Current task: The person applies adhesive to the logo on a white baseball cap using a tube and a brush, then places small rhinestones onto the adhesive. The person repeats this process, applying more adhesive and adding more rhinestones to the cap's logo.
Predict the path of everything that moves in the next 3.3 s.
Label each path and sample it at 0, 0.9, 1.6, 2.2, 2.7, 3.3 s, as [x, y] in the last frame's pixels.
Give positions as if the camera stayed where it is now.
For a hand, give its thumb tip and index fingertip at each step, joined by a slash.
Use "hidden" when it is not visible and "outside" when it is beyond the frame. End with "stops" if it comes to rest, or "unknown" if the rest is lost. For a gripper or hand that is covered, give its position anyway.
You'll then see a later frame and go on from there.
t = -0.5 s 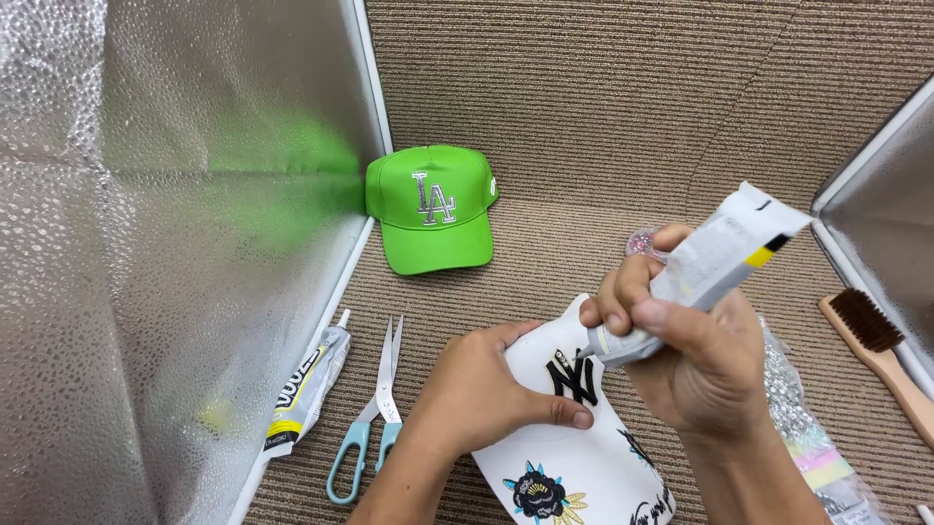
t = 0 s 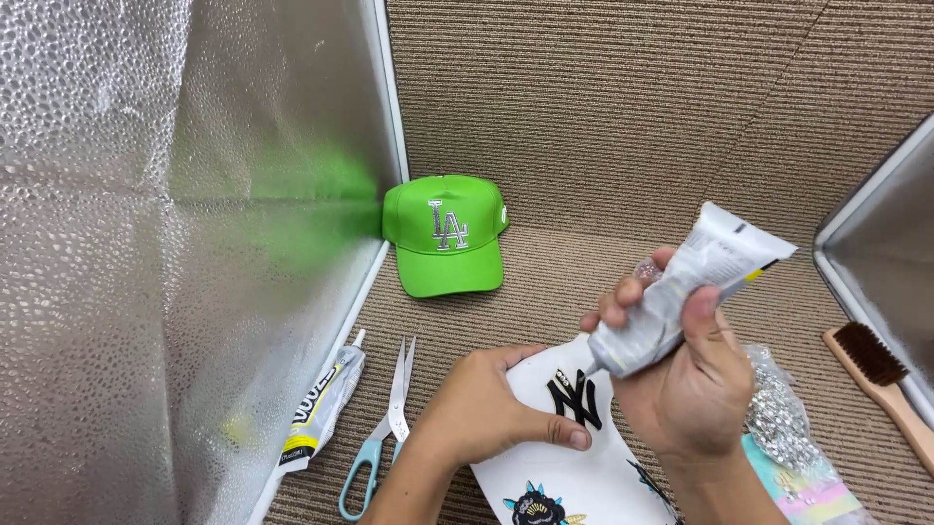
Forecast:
silver-white adhesive tube with barcode: [686, 292] [682, 354] [669, 357] [664, 349] stops
left hand: [586, 443]/[574, 389] [593, 456]/[569, 399] stops
right hand: [708, 288]/[659, 259] [669, 372]/[643, 363] [634, 358]/[643, 389] [627, 348]/[639, 394] stops

